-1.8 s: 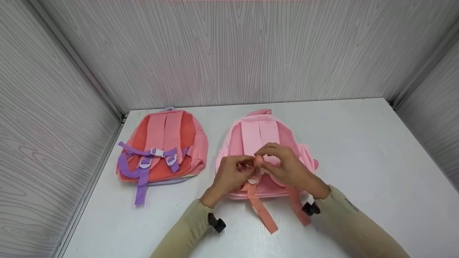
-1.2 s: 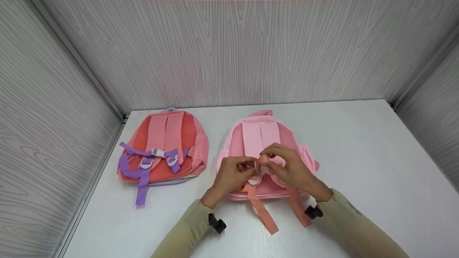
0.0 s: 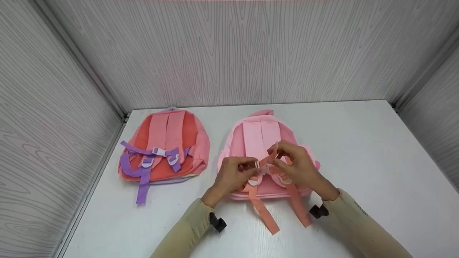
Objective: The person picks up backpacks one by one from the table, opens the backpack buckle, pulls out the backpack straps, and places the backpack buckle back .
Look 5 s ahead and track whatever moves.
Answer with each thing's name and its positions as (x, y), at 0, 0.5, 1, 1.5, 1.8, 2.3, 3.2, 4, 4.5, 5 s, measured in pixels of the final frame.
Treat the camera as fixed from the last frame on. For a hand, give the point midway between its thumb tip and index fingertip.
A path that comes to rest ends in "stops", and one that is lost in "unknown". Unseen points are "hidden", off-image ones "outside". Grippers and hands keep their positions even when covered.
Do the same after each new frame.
left hand: (257, 163) (257, 164) (257, 163) (257, 163) (257, 162) (258, 163) (265, 160) (273, 159) (278, 158) (287, 157)
right hand: (267, 157) (275, 154) (282, 150) (290, 149) (295, 148) (299, 150) (302, 150) (303, 151) stops

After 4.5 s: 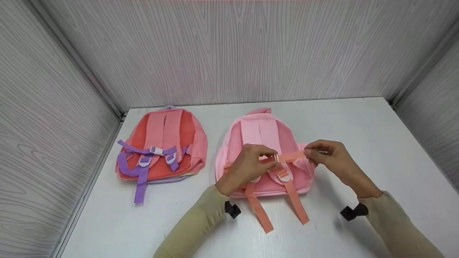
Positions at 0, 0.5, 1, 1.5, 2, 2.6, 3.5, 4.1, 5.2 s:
left hand: (276, 156) (285, 155) (293, 155) (299, 155) (300, 157) (299, 158) (287, 157) (250, 154) (220, 169)
right hand: (302, 149) (304, 149) (304, 150) (305, 151) (304, 154) (302, 156) (306, 153) (311, 156) (305, 163)

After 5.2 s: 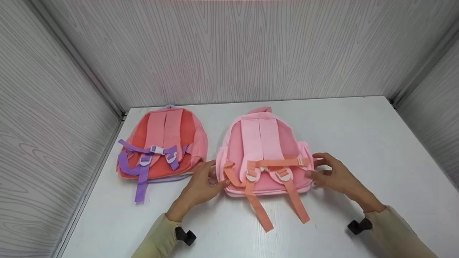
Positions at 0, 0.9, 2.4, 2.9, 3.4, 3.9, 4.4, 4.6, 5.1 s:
light pink backpack with orange straps: (264, 153) (270, 151) (313, 142) (325, 137) (337, 135) (345, 132) (353, 130) (355, 130) (359, 129)
left hand: (220, 169) (228, 169) (275, 161) (290, 157) (302, 153) (311, 150) (318, 148) (321, 147) (325, 145)
right hand: (305, 162) (313, 164) (355, 159) (368, 156) (382, 155) (393, 155) (402, 153) (405, 152) (412, 150)

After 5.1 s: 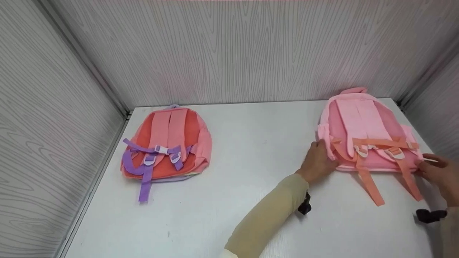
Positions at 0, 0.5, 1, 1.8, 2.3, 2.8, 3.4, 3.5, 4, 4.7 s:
left hand: (331, 148) (329, 147) (303, 143) (263, 141) (230, 141) (190, 140) (139, 139) (132, 139) (113, 144) (123, 152)
right hand: (420, 153) (422, 152) (424, 143) (350, 135) (303, 136) (271, 136) (240, 137) (234, 138) (217, 141) (200, 149)

